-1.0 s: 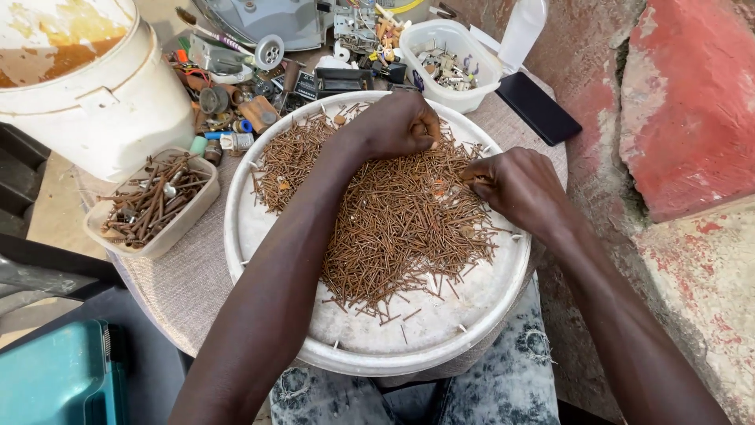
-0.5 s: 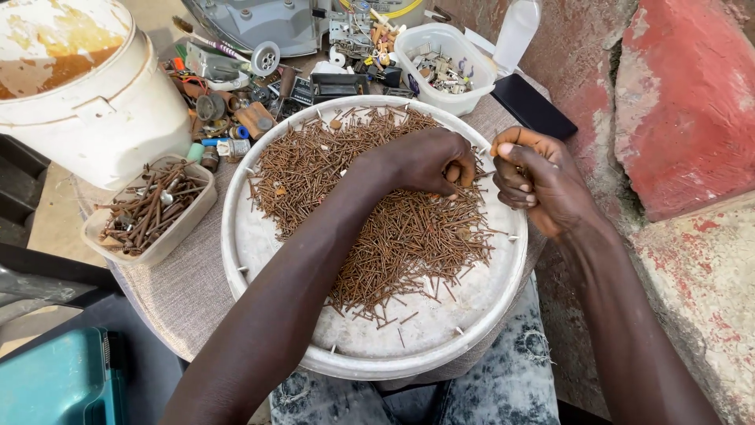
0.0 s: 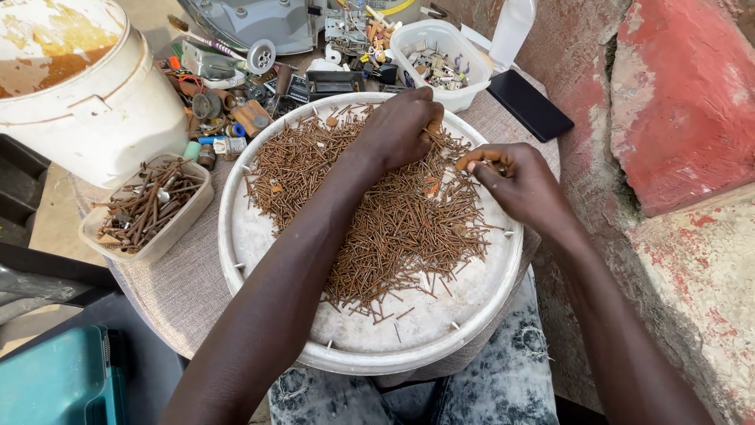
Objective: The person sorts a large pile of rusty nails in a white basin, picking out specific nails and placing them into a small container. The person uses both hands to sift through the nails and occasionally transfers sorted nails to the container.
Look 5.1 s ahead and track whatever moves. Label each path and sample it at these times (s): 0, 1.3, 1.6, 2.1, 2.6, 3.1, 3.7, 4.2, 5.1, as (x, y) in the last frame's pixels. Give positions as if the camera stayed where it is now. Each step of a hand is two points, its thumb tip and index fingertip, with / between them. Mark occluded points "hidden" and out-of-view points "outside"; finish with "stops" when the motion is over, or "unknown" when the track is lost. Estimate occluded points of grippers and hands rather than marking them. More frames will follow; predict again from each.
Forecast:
handful of sorted nails: (500, 168) (472, 169) (516, 167) (541, 175) hidden hidden (517, 176) (473, 163) hidden
left hand: (423, 138)/(427, 135) (422, 135)/(422, 131) (452, 175)/(458, 175) (451, 218)/(444, 213) (451, 178)/(463, 176) (450, 156)/(456, 157) (457, 119)/(463, 123) (472, 141)/(476, 136) (404, 60)/(429, 90)
right hand: (475, 168)/(462, 166) (453, 172)/(451, 174) (517, 129)/(497, 151) (521, 141)/(516, 167) (494, 230)/(472, 217) (481, 234)/(457, 220) (502, 152)/(482, 161) (473, 114)/(452, 135) (109, 201)/(93, 204)

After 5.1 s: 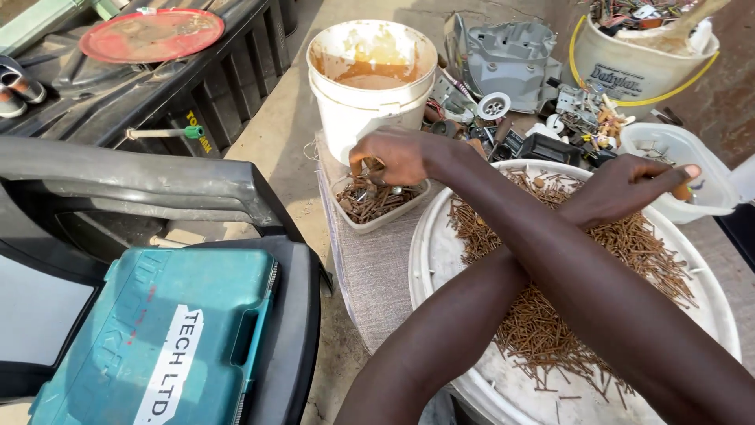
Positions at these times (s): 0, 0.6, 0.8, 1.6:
right hand: (371, 181)/(356, 178) (394, 166)/(368, 166) (392, 165)/(368, 158) (401, 193)/(381, 173)

